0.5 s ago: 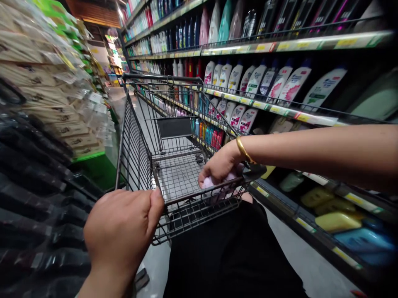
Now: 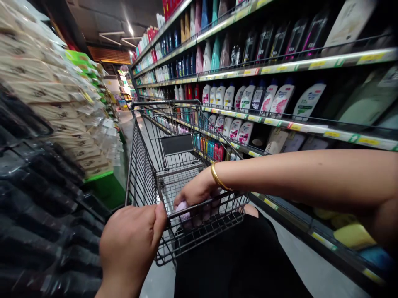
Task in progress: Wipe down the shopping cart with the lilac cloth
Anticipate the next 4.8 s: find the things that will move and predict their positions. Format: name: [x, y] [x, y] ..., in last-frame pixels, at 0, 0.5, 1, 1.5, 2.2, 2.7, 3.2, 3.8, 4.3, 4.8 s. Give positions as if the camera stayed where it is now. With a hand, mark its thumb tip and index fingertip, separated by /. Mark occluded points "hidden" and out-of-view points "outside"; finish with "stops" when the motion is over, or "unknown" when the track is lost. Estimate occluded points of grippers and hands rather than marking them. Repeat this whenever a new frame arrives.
black wire shopping cart: [177, 174] [179, 170] [179, 163] [189, 152] [193, 151] [201, 147] [203, 141] [204, 139] [210, 140] [213, 139]
lilac cloth: [185, 212] [159, 203] [188, 181] [216, 157] [223, 161] [235, 167] [238, 158] [242, 148] [254, 155] [253, 160]
left hand: [163, 207]/[155, 229] [149, 204]/[148, 223] [173, 181]/[172, 195] [209, 169]/[202, 178] [214, 165]/[205, 172] [223, 158]/[214, 165] [228, 154]/[220, 161] [235, 150]/[230, 154] [250, 151]/[235, 157] [249, 148]/[235, 156]
right hand: [194, 221]/[182, 222] [169, 211]/[160, 211] [191, 189]/[185, 190] [218, 161]/[215, 161] [223, 175]/[219, 169] [236, 171]/[240, 162] unknown

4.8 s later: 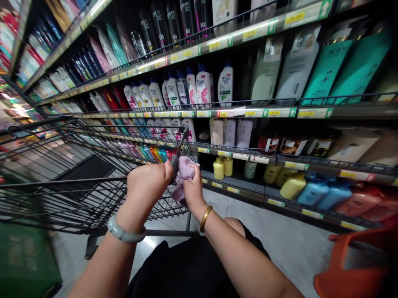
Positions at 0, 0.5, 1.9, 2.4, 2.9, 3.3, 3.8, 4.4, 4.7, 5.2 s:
black wire shopping cart: [99, 174] [96, 176] [91, 178] [103, 174] [116, 176] [125, 179] [130, 182] [119, 191] [116, 196] [121, 196]
lilac cloth: [183, 172] [184, 176] [177, 178] [194, 171] [211, 169] [212, 179] [212, 176] [211, 171] [213, 182] [210, 183]
left hand: [167, 164]/[159, 177] [167, 163]/[160, 177] [156, 178]/[139, 189] [179, 172]/[161, 180] [183, 171]/[172, 169] [184, 168]/[164, 177] [195, 165]/[172, 176] [197, 164]/[176, 170] [200, 164]/[180, 168] [203, 164]/[181, 169]
right hand: [184, 178]/[186, 166] [185, 182]/[187, 168] [179, 182]/[182, 170] [194, 176]/[196, 167] [210, 166]/[212, 158] [215, 169]/[216, 159] unknown

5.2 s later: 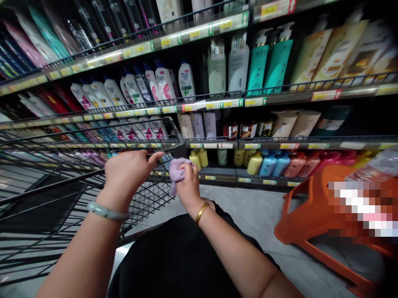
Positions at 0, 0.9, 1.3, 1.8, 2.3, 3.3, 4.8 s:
black wire shopping cart: [78, 195] [55, 202] [45, 204] [49, 201] [21, 214] outside outside
lilac cloth: [177, 171] [177, 175] [165, 179] [147, 183] [142, 186] [94, 185] [87, 214]
left hand: [163, 153]/[146, 163] [156, 155]/[147, 159] [126, 165]/[109, 174] [121, 166]/[107, 176] [114, 168]/[109, 172] [50, 189]/[58, 187] [38, 202]/[53, 201]
right hand: [183, 180]/[177, 170] [185, 180]/[174, 174] [175, 182]/[162, 178] [152, 185]/[139, 183] [150, 189]/[134, 188] [104, 195]/[86, 198] [91, 219]/[92, 226]

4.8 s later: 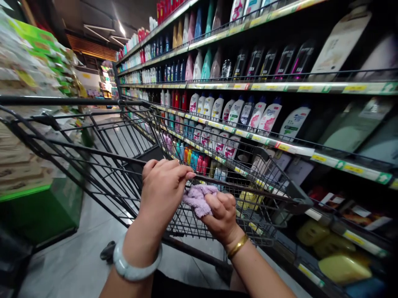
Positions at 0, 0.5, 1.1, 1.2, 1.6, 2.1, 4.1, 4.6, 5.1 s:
black wire shopping cart: [159, 174] [159, 186] [134, 197] [133, 193] [129, 194] [131, 188] [159, 179] [149, 181] [143, 182]
lilac cloth: [199, 199] [203, 211] [193, 186] [193, 189] [195, 178] [204, 177] [203, 162] [206, 166] [201, 167]
left hand: [191, 171]/[193, 175] [192, 185]/[193, 187] [171, 180]/[177, 179] [175, 176]/[177, 176] [178, 170]/[182, 172] [182, 163]/[188, 158] [196, 157]/[189, 161] [197, 156]/[193, 158] [198, 157]/[193, 157]
right hand: [202, 206]/[198, 213] [202, 219]/[202, 227] [194, 195]/[185, 193] [196, 194]/[187, 192] [197, 185]/[194, 178] [203, 181]/[204, 175] [202, 174]/[208, 162] [200, 174]/[207, 166] unknown

